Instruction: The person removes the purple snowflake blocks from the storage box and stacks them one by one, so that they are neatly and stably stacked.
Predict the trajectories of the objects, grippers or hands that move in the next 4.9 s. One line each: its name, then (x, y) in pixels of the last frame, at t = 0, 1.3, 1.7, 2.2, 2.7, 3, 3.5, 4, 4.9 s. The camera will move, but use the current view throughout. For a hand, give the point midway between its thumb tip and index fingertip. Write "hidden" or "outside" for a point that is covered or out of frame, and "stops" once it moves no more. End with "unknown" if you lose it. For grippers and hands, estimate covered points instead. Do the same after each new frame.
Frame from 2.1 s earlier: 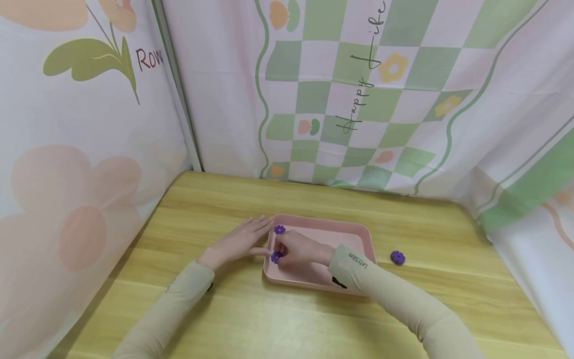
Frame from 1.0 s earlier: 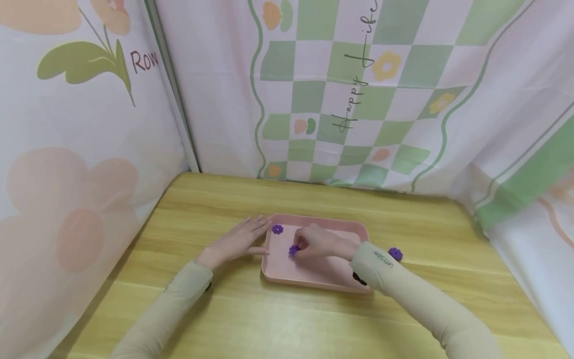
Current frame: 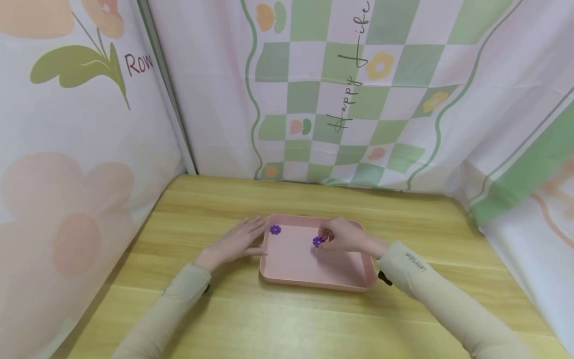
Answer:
purple snowflake block: (317, 241) (355, 235) (367, 234) (381, 238) (388, 245) (391, 248) stops
right hand: (332, 245) (370, 238) (382, 238) (394, 243) (401, 249) (404, 252) (406, 253) (407, 252) (386, 232)

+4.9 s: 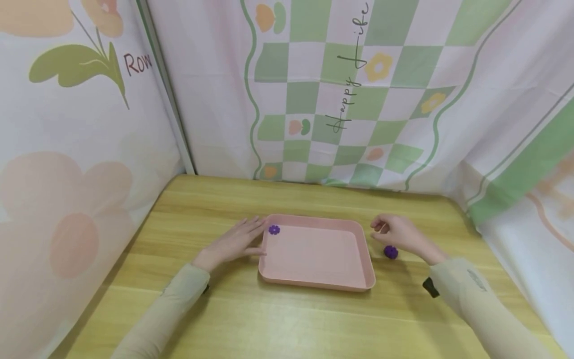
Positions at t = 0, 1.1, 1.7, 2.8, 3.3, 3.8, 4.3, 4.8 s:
right hand: (384, 232) (345, 229) (326, 231) (304, 232) (297, 233) (293, 236) (288, 232) (284, 229)

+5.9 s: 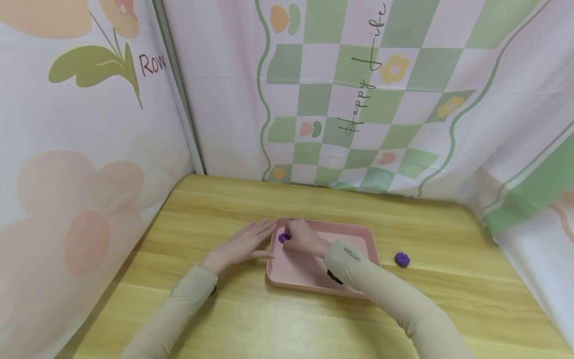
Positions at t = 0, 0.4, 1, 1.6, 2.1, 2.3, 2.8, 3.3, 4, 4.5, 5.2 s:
purple snowflake block: (283, 237) (285, 238) (288, 239) (302, 234) (317, 234) (325, 234) (341, 233) (356, 234) (381, 239) (395, 248) (402, 256)
right hand: (296, 239) (297, 240) (302, 241) (315, 238) (329, 237) (336, 238) (354, 237) (370, 238) (393, 244) (409, 253) (417, 260)

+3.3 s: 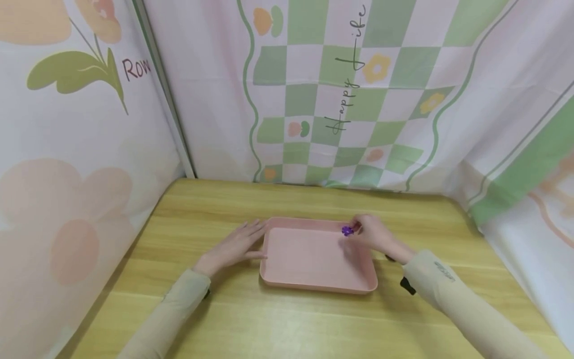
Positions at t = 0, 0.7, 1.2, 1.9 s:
purple snowflake block: (347, 230) (371, 234) (385, 242) (392, 249)
right hand: (360, 234) (383, 239) (399, 246) (407, 253)

